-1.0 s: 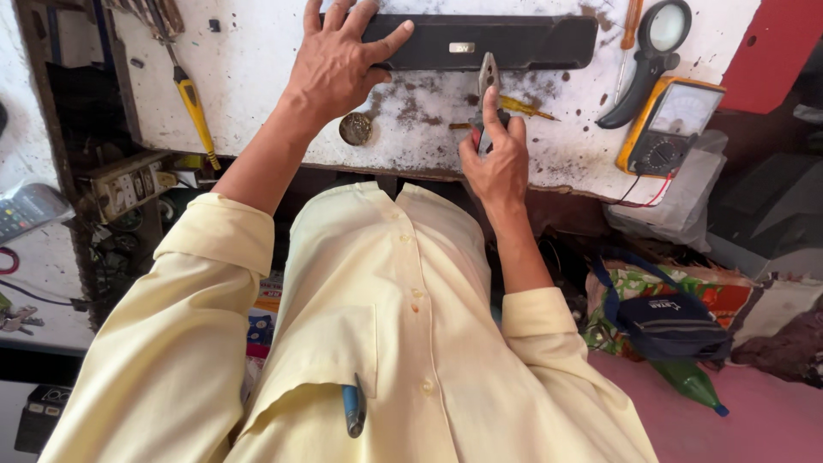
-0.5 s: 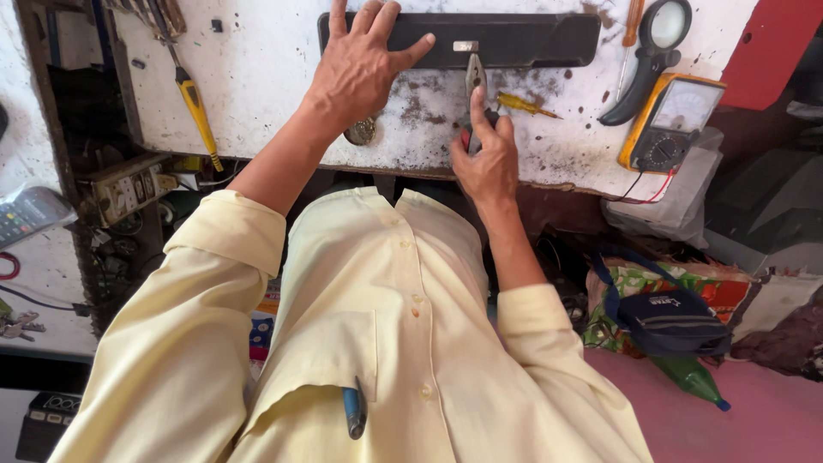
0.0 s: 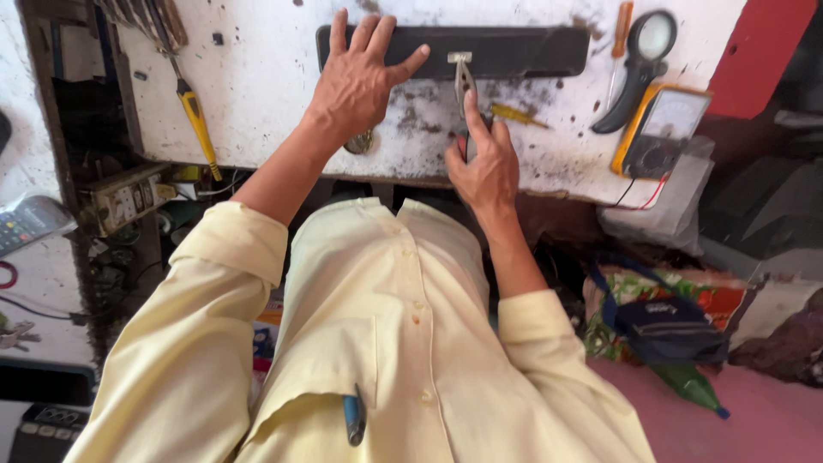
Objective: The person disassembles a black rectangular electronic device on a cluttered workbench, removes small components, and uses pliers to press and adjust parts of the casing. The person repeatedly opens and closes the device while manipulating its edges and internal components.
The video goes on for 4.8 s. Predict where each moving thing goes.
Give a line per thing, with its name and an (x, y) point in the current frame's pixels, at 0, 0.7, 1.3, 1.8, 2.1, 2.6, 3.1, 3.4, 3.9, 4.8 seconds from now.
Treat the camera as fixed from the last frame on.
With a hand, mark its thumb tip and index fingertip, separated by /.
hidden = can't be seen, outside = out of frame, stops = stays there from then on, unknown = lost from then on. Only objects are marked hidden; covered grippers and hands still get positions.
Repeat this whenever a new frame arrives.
black soundbar speaker with recessed back: (453, 51) (447, 53) (445, 52) (438, 57) (439, 60) (438, 57) (443, 55) (447, 40) (422, 44) (430, 107)
red and black handled pliers: (465, 112) (458, 108) (509, 82) (525, 89) (519, 89) (577, 96) (579, 140) (583, 138) (578, 135) (570, 129)
left hand: (379, 80)/(426, 48) (349, 54)/(320, 21) (350, 55)/(323, 23) (454, 86)/(468, 23) (464, 95)/(490, 29) (460, 89)/(492, 25) (440, 90)/(494, 23) (441, 77)/(450, 22) (401, 79)/(453, 17) outside
right hand: (458, 146)/(472, 93) (446, 141)/(458, 84) (503, 104)/(535, 51) (516, 121)/(552, 67) (520, 115)/(554, 64) (561, 111)/(614, 72) (568, 152)/(622, 125) (574, 153)/(619, 125) (535, 105)/(591, 50) (415, 209)/(431, 168)

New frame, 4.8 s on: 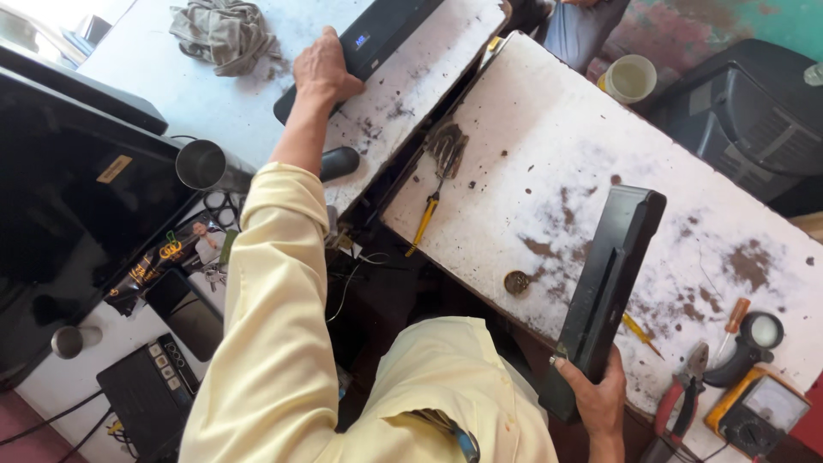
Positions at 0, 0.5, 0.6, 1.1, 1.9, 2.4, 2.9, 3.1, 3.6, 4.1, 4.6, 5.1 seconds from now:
black soundbar speaker with recessed back: (604, 300) (618, 288) (630, 293) outside outside outside outside outside (546, 401) hidden hidden hidden
black soundbar speaker with shiny sticker: (364, 41) (496, 193) (539, 253) (615, 424) outside outside outside outside (553, 387) hidden hidden hidden
left hand: (359, 85)/(331, 44) (497, 230)/(492, 183) (547, 299)/(534, 242) outside/(598, 394) outside/(618, 451) outside outside outside (539, 417)/(569, 371) (556, 362)/(577, 330) (565, 337)/(590, 315) (548, 373)/(573, 353)
right hand: (560, 360)/(582, 339) (585, 382)/(609, 331) (595, 406)/(615, 353) outside outside outside outside outside outside outside outside outside

